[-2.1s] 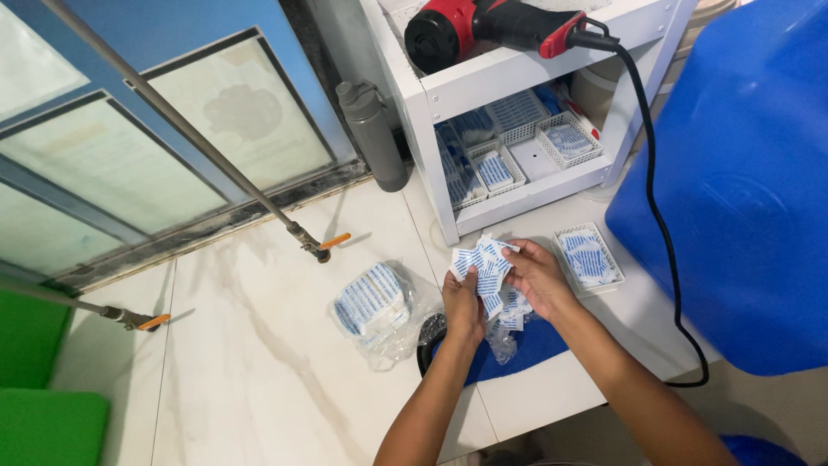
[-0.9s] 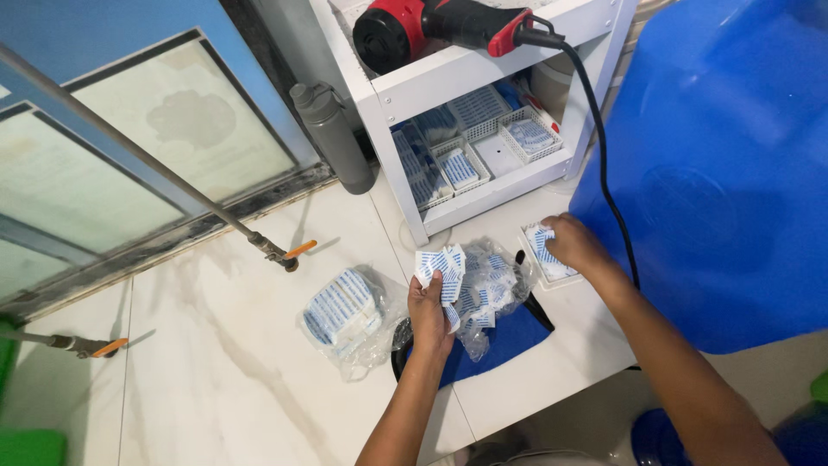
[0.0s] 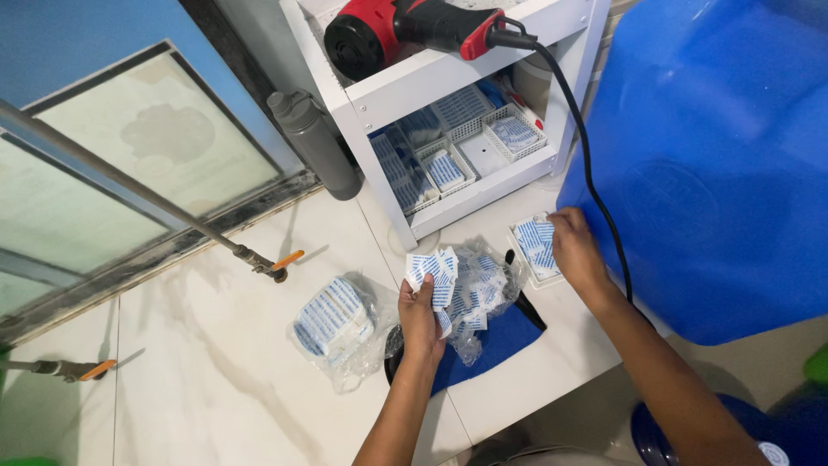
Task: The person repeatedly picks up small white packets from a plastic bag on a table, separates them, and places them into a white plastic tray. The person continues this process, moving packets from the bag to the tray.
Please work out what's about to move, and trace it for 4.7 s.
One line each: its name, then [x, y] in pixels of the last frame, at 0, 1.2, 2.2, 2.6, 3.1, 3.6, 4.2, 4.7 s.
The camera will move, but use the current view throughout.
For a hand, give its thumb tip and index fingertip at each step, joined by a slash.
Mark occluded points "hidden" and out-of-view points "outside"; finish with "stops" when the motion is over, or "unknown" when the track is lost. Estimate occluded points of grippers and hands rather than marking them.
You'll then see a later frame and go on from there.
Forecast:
bunch of white packets with blue print: [432, 273] [448, 268] [433, 271] [446, 277] stops
left hand: [429, 274]/[430, 268] [441, 266]/[442, 259] [436, 267]/[423, 264] [447, 275]/[437, 271] stops
right hand: [557, 231]/[549, 219] [534, 246]/[526, 234] [533, 247]/[535, 231] [545, 248]/[556, 230] [557, 248]/[564, 241] [540, 245]/[541, 236] [536, 239]/[541, 237] [535, 238]/[540, 236]

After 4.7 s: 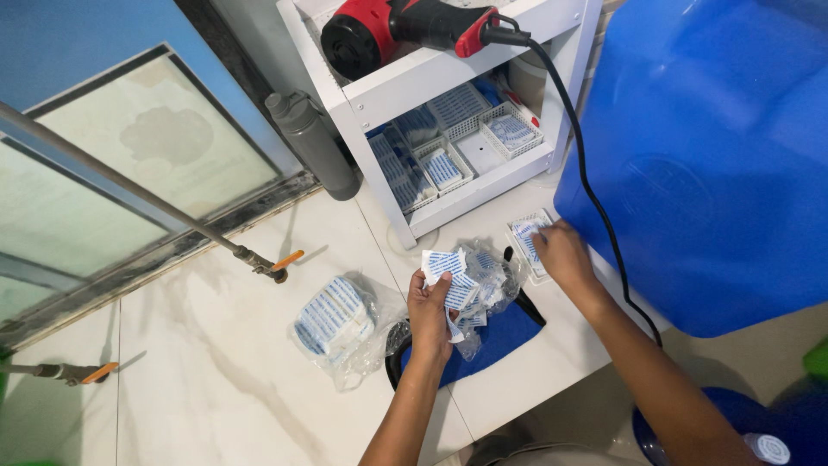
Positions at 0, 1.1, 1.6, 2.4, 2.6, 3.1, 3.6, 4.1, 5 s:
bunch of white packets with blue print: [448, 274] [464, 260] [463, 260] [461, 262] [457, 264] [508, 247] [510, 245] [502, 239] [529, 243]
left hand: [448, 271]/[440, 265] [460, 259]/[451, 254] [459, 258]/[454, 254] [458, 260]/[451, 256] [454, 262]/[445, 256] [503, 256]/[498, 244] [505, 252]/[502, 252] [496, 243]/[493, 244] [529, 250]/[508, 239]
right hand: [533, 233]/[539, 231] [538, 243]/[537, 226] [542, 230]/[545, 227] [519, 245]/[519, 235] [528, 214]/[527, 215] [522, 235]/[513, 230] [548, 218]/[547, 213] [526, 255]/[533, 243] [564, 250]/[560, 245]

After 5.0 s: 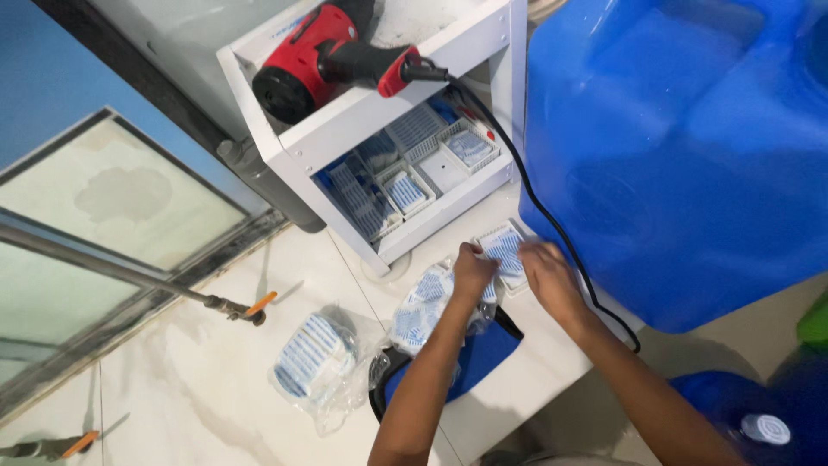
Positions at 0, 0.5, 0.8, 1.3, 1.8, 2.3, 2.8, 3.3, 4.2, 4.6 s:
white plastic tray: [507, 256] [507, 256] [507, 256] [507, 256] [507, 256] [507, 256] [516, 247] [434, 160] [426, 166] [426, 166]
white plastic tray: [468, 146] [468, 146] [468, 146] [468, 146] [468, 146] [468, 146] [468, 146] [468, 146] [460, 136] [457, 128]
clear plastic bag of loose packets: [437, 307] [437, 307] [437, 307] [437, 307] [437, 307] [454, 304] [444, 308] [399, 321] [405, 300] [421, 298]
bunch of white packets with blue print: [493, 255] [503, 257] [513, 251] [513, 251] [513, 251] [513, 251] [514, 246] [428, 160] stops
left hand: [497, 260]/[476, 251] [506, 266]/[474, 249] [473, 223]/[457, 219] [483, 216]/[478, 212] [522, 238]/[526, 221] [494, 269]/[503, 253] [468, 252]/[472, 237] [405, 305]/[407, 286] [400, 292]/[400, 273] [416, 298]/[416, 281]
right hand: [526, 259]/[522, 255] [533, 273]/[524, 268] [533, 260]/[524, 252] [525, 249]/[527, 235] [527, 268]/[525, 250] [522, 280]/[529, 252] [515, 287]/[519, 276] [438, 194]/[440, 185] [471, 158]/[465, 153] [464, 147]/[458, 141]

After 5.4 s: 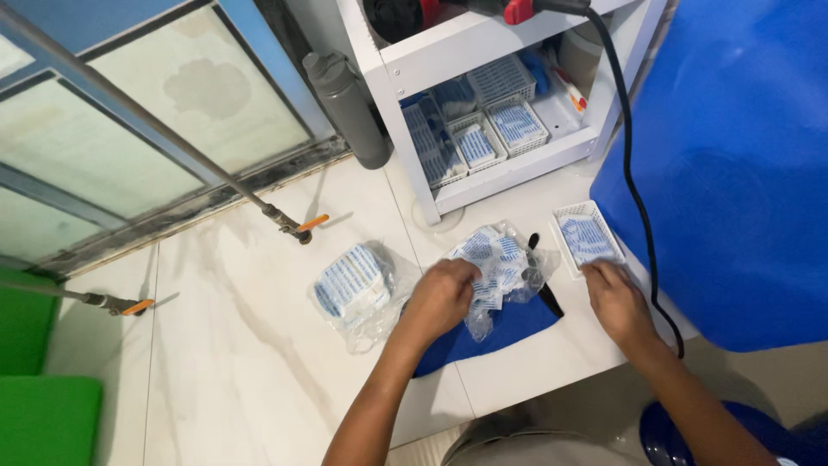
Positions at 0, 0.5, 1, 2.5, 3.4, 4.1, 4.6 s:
clear plastic bag of loose packets: [494, 269] [495, 264] [483, 269] [482, 294] stops
left hand: [465, 289]/[473, 280] [487, 298]/[484, 281] [473, 293]/[472, 292] [472, 268]/[469, 254] [474, 273]/[471, 253] [464, 269]/[462, 254] [454, 268]/[465, 262]
right hand: [589, 278]/[583, 265] [508, 311]/[497, 301] [488, 295]/[485, 290] [503, 259]/[502, 252] [494, 238]/[490, 233] [503, 239]/[504, 230] [497, 249]/[492, 244]

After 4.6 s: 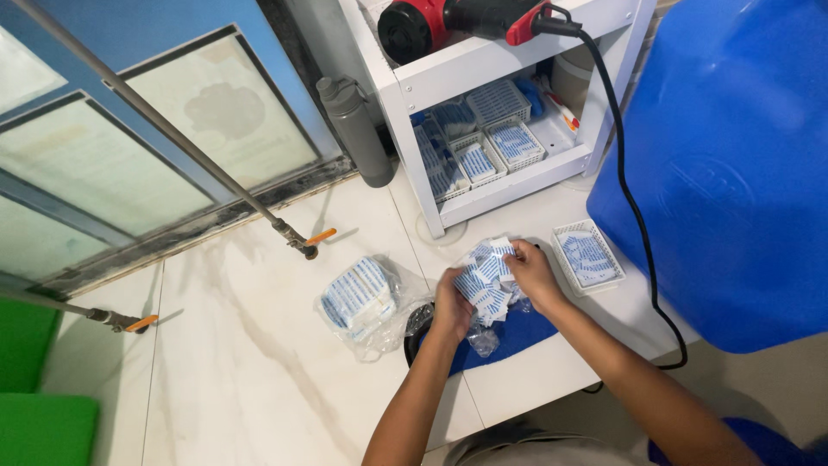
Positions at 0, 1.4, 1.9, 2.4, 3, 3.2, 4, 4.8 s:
bunch of white packets with blue print: [485, 278] [476, 278] [470, 277] [463, 268] [510, 250] [524, 245] [569, 237] [589, 252]
left hand: [464, 274]/[474, 268] [481, 275]/[473, 264] [473, 272]/[464, 262] [465, 266]/[454, 252] [506, 238]/[501, 227] [513, 227]/[509, 222] [565, 223]/[551, 212] [573, 235]/[580, 228]
right hand: [504, 256]/[499, 251] [580, 253]/[588, 245] [575, 241]/[575, 242] [509, 248]/[506, 244] [522, 252]/[520, 242] [543, 253]/[543, 240] [598, 264]/[601, 252] [605, 270]/[602, 257]

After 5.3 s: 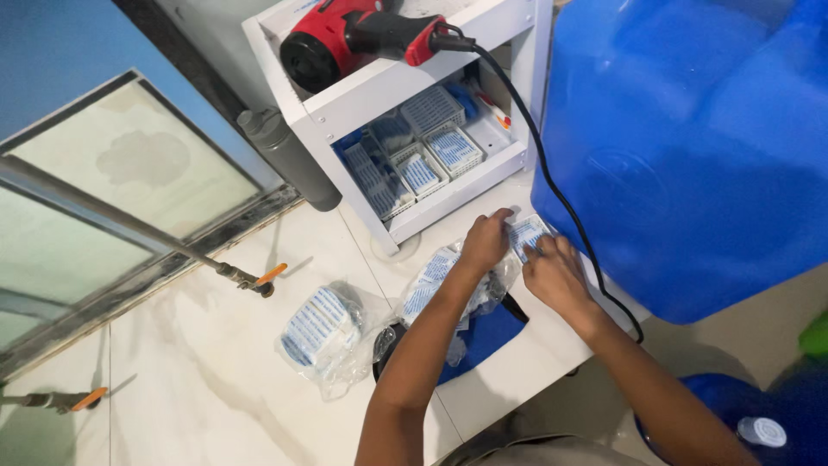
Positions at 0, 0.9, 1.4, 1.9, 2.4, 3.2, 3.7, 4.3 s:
clear plastic bag of loose packets: [441, 287] [447, 292] [445, 300] [438, 307] [432, 303] stops
bunch of white packets with blue print: hidden hidden [440, 301] [404, 287] [444, 273] [491, 229] [472, 220] [479, 234]
left hand: [508, 230]/[514, 212] [430, 318]/[427, 306] [441, 314]/[435, 303] [402, 295]/[408, 286] [404, 269]/[420, 263] [486, 224]/[474, 216] [473, 222]/[462, 215] [478, 235]/[472, 229]
right hand: [529, 262]/[525, 247] [461, 320]/[449, 311] [464, 321]/[451, 307] [460, 299]/[457, 296] [466, 264]/[464, 265] [524, 238]/[515, 237] [529, 243]/[534, 236] [495, 229]/[495, 224]

